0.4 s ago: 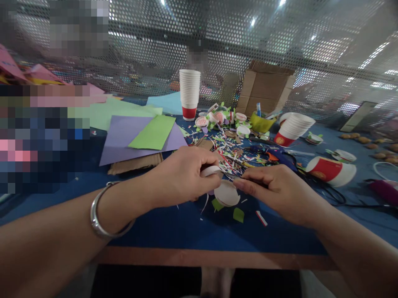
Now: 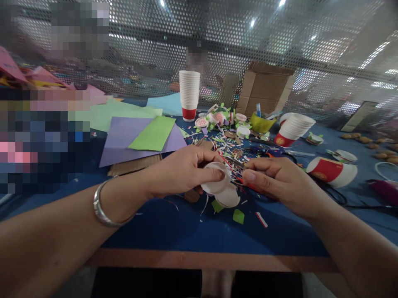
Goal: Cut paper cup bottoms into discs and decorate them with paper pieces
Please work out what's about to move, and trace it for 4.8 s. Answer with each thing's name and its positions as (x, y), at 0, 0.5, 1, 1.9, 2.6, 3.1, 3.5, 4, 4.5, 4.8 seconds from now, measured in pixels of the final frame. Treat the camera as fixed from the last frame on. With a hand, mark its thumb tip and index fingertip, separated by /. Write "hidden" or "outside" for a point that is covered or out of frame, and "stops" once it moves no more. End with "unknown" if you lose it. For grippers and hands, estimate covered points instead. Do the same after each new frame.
white paper cup bottom disc: (215, 178) (221, 185) (229, 199) (227, 164) (229, 175) (231, 174) (227, 168) (226, 167) (216, 158) (215, 159)
small metal snips: (239, 166) (246, 170) (257, 173) (250, 166) (252, 178) (248, 168) (254, 150) (246, 158) (249, 156) (246, 161)
left hand: (227, 173)/(222, 178) (241, 184)/(233, 192) (251, 200)/(238, 199) (239, 174)/(239, 168) (240, 184)/(244, 180) (240, 177)/(238, 178) (237, 171)/(242, 170) (237, 172)/(238, 169) (233, 167)/(225, 150) (231, 165)/(220, 150)
right hand: (237, 176)/(250, 191) (231, 187)/(240, 188) (245, 198)/(253, 199) (247, 178)/(258, 186) (244, 189)/(258, 194) (249, 174)/(265, 191) (254, 158)/(260, 175) (243, 166)/(255, 180) (247, 165)/(257, 178) (241, 168)/(255, 183)

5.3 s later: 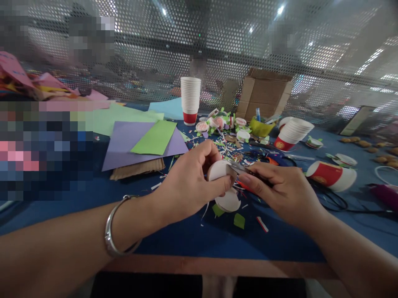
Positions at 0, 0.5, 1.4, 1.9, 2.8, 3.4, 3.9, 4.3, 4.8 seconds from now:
white paper cup bottom disc: (221, 175) (222, 177) (228, 172) (230, 172) (233, 178) (208, 160) (216, 175) (219, 188) (217, 185)
small metal snips: (241, 170) (241, 168) (246, 165) (249, 165) (251, 168) (245, 168) (246, 169) (249, 168) hidden
left hand: (235, 178)/(216, 169) (242, 185)/(216, 168) (241, 174)/(235, 173) (240, 173)/(235, 171) (247, 179)/(236, 175) (222, 152)/(217, 156) (227, 172)/(228, 167) (227, 195)/(232, 183) (221, 195)/(227, 183)
right hand: (239, 176)/(249, 191) (241, 176)/(255, 192) (245, 172)/(258, 188) (245, 174)/(255, 185) (252, 170)/(259, 186) (244, 170)/(255, 178) (243, 171)/(257, 180) (243, 174)/(255, 178) (246, 172)/(261, 178)

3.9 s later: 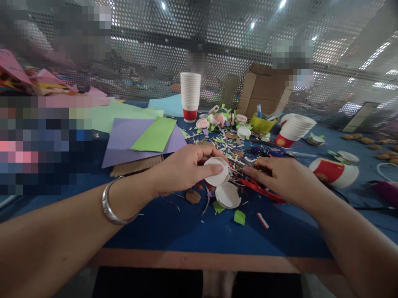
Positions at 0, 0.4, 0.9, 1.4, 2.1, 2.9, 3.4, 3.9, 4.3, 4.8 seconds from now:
white paper cup bottom disc: (216, 171) (219, 184) (217, 182) (228, 171) (243, 164) (227, 180) (224, 170) stops
white paper cup bottom disc: (228, 195) (228, 195) (228, 195) (228, 195) (217, 181) (193, 169) stops
small brown cardboard disc: (193, 196) (193, 196) (193, 196) (193, 196) (193, 196) (194, 196) (217, 186) (218, 172) (222, 165) (216, 156)
left hand: (227, 168)/(228, 164) (227, 192)/(232, 180) (221, 191)/(227, 180) (232, 176)/(240, 160) (213, 171)/(219, 153) (196, 197)/(195, 195) (216, 188)/(215, 188) (219, 179)/(221, 180) (226, 164)/(221, 163) (222, 158)/(214, 154)
right hand: (243, 168)/(258, 177) (243, 171)/(255, 175) (246, 169)/(261, 174) (241, 177)/(241, 173) (254, 161)/(255, 168) (233, 168)/(241, 180) (239, 185)/(236, 190) (243, 180)/(238, 183) (247, 175)/(244, 177) (279, 156)/(283, 159)

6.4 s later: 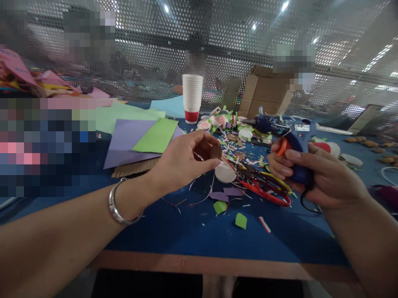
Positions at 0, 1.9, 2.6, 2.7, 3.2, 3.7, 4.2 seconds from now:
small brown cardboard disc: (215, 153) (204, 142) (193, 133) (194, 134) (193, 132) (192, 139) (188, 141)
left hand: (221, 162)/(219, 146) (215, 149)/(202, 136) (195, 143)/(194, 129) (194, 144)/(195, 131) (196, 140)/(194, 128) (194, 147)/(194, 137) (187, 148)/(192, 139)
right hand: (284, 152)/(274, 152) (259, 166)/(267, 176) (260, 164)/(272, 178) (259, 165)/(266, 176) (258, 164)/(266, 177) (258, 166)/(265, 177) (256, 166)/(257, 173)

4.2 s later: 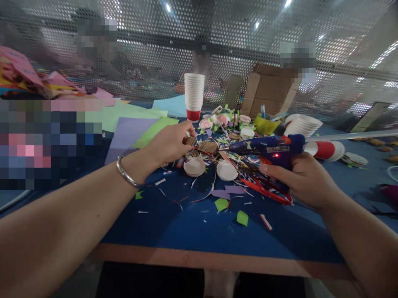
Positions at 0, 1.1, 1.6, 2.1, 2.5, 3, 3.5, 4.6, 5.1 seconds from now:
small brown cardboard disc: (189, 140) (186, 142) (187, 138) (193, 129) (206, 138) (215, 147) (218, 144) (218, 143) (216, 140)
left hand: (189, 147)/(193, 138) (187, 151)/(189, 143) (189, 148)/(191, 142) (197, 138)/(199, 134) (214, 146)/(213, 149) (218, 149)/(221, 157) (218, 144)/(224, 153) (217, 147)/(214, 154) (216, 145)/(213, 151)
right hand: (257, 164)/(258, 171) (257, 166)/(253, 168) (256, 166)/(254, 168) (256, 165)/(255, 167) (260, 160)/(272, 176) (259, 162)/(260, 169) (260, 162)/(259, 170) (262, 162)/(270, 174) (263, 161)/(272, 175)

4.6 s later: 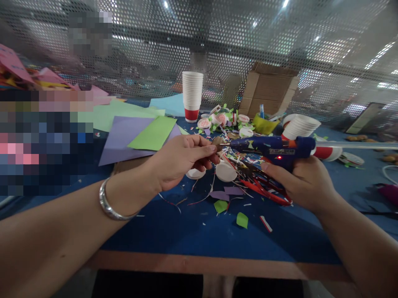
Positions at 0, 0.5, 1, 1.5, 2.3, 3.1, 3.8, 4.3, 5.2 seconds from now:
small brown cardboard disc: (217, 143) (216, 141) (212, 136) (210, 134) (217, 144) (224, 150) (234, 167) (234, 171) (235, 175)
blue hot glue gun: (279, 151) (280, 151) (286, 144) (284, 142) hidden (279, 155) stops
small purple paper piece: (234, 190) (234, 190) (234, 190) (234, 190) (234, 190) (238, 186) (238, 172) (238, 174) (236, 178)
left hand: (217, 147)/(213, 155) (216, 145)/(212, 152) (211, 140)/(206, 146) (206, 138)/(202, 141) (213, 149)/(209, 151) (220, 154)/(215, 159) (235, 170)/(225, 173) (236, 175)/(227, 179) (237, 178)/(227, 181)
right hand: (262, 163)/(270, 175) (263, 162)/(272, 176) (263, 158)/(267, 167) (269, 147)/(279, 162) (251, 174)/(250, 177) (240, 185)/(243, 188) (236, 176)/(245, 175) (236, 178)/(246, 177) (236, 178)/(241, 183)

